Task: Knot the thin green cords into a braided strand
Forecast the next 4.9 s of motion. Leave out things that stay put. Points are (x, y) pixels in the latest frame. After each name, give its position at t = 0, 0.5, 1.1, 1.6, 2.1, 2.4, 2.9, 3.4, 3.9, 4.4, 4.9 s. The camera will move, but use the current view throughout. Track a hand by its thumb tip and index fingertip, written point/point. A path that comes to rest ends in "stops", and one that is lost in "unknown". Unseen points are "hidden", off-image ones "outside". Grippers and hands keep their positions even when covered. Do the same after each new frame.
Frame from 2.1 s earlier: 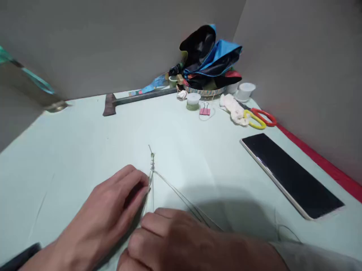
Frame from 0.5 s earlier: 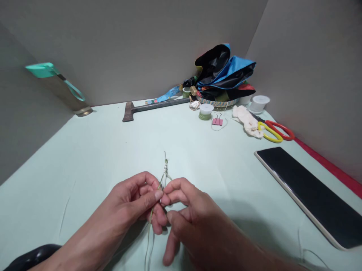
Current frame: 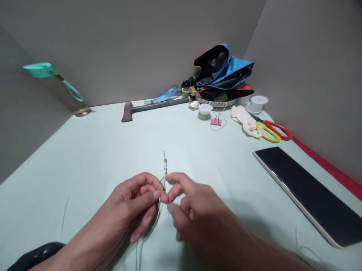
left hand: (171, 182)/(163, 199) (171, 193)/(165, 201) (172, 190)/(165, 209) (169, 192)/(164, 202) (165, 196)/(162, 219) (167, 202)/(172, 210) (144, 187)/(144, 186) (123, 195)/(99, 220) (157, 195)/(136, 214) (157, 203)/(159, 176) (146, 210)/(149, 176)
right hand: (169, 211)/(160, 189) (168, 175)/(160, 183) (170, 176)/(162, 183) (173, 175)/(162, 181) (173, 196)/(168, 209) (166, 197)/(163, 205) (173, 201)/(168, 190) (172, 199)/(169, 207) (166, 195)/(159, 200) (154, 199)/(161, 212) (156, 206)/(155, 205)

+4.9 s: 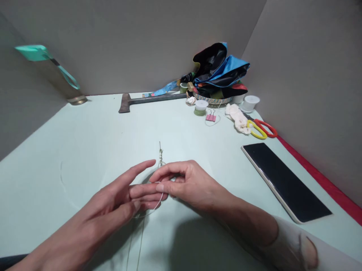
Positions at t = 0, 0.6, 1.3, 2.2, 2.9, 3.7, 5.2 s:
left hand: (140, 189)/(144, 164) (141, 181)/(139, 167) (161, 177)/(158, 195) (162, 175)/(152, 191) (152, 173)/(150, 183) (154, 171)/(152, 178) (154, 179)/(153, 190)
right hand: (149, 188)/(149, 187) (155, 184)/(152, 184) (154, 187)/(152, 187) (171, 192)/(168, 195) (163, 173)/(153, 177) (162, 180)/(151, 178) (177, 192)/(186, 190)

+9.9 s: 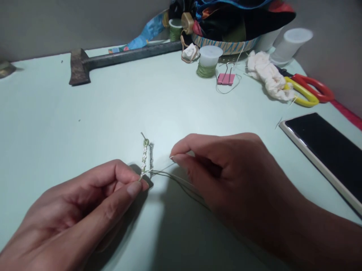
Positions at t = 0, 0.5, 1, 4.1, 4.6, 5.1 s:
thin green and white braided cords: hidden (143, 180) (142, 174) (149, 165) stops

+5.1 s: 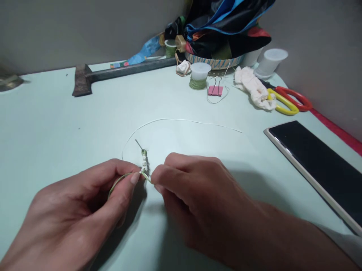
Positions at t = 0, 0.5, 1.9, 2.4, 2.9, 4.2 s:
thin green and white braided cords: (143, 172) (141, 179) (142, 181) (143, 181) (139, 181) (140, 180)
right hand: (167, 189)/(157, 205) (171, 195)/(172, 220) (158, 195)/(153, 217) (143, 196)/(142, 202) (151, 195)/(143, 208) (153, 196)/(149, 204)

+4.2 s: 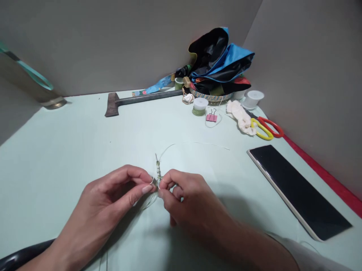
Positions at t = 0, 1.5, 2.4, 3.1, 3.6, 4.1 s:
left hand: (153, 179)/(152, 185) (153, 187)/(154, 176) (161, 186)/(160, 166) (157, 191)/(157, 173) (153, 194)/(155, 175) (155, 194)/(156, 177)
right hand: (165, 195)/(164, 198) (161, 195)/(157, 197) (166, 196)/(162, 205) (166, 202)/(159, 211) (186, 214)/(177, 226) (184, 205)/(163, 204)

